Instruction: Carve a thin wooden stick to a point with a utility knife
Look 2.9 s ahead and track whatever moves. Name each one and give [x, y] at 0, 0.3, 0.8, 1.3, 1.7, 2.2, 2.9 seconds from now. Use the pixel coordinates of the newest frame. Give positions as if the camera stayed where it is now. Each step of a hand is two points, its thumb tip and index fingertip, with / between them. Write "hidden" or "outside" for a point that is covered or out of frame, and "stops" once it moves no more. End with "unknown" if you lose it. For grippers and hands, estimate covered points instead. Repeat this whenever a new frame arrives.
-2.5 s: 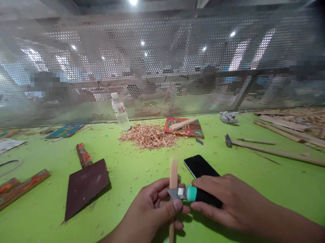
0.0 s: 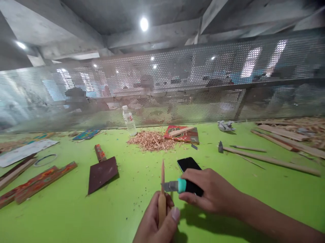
thin wooden stick: [162, 196] [158, 197] [162, 201] [160, 201] [161, 203] [161, 196] [164, 198]
black and teal utility knife: [185, 186] [181, 199] [184, 203] [181, 203] [182, 194] [183, 190] [182, 204]
left hand: [177, 205]/[173, 207] [178, 207]/[171, 208] [178, 206]/[175, 219] [176, 201]/[172, 221] [175, 200]/[173, 219] [171, 201]/[175, 208] [174, 202]/[176, 216]
right hand: [179, 196]/[184, 189] [176, 212]/[182, 201] [180, 218]/[182, 202] [178, 218]/[180, 200] [179, 207]/[180, 189] [179, 199]/[179, 189] [179, 215]/[181, 203]

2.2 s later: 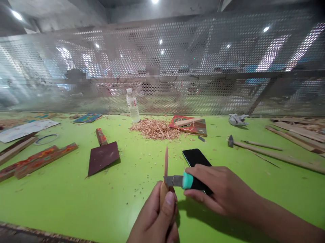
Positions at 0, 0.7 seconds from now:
black and teal utility knife: [190, 182] [188, 196]
left hand: [178, 193]/[180, 199] [181, 194]/[180, 206]
right hand: [187, 191]/[186, 180] [186, 208]/[186, 194]

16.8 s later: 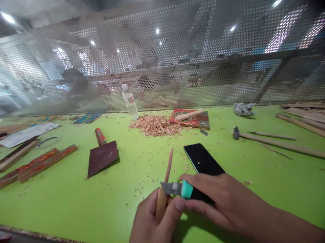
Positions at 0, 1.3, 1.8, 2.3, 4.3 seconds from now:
black and teal utility knife: [190, 191] [189, 198] [199, 174] [200, 168] [189, 200]
right hand: [184, 203]/[180, 188] [184, 213]/[182, 196] [190, 183]/[187, 166] [191, 176]/[188, 171] [184, 214]/[178, 196]

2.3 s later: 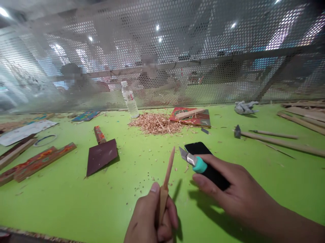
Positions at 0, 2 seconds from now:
black and teal utility knife: [203, 167] [191, 200]
right hand: [193, 175]/[190, 170] [187, 215]/[180, 195]

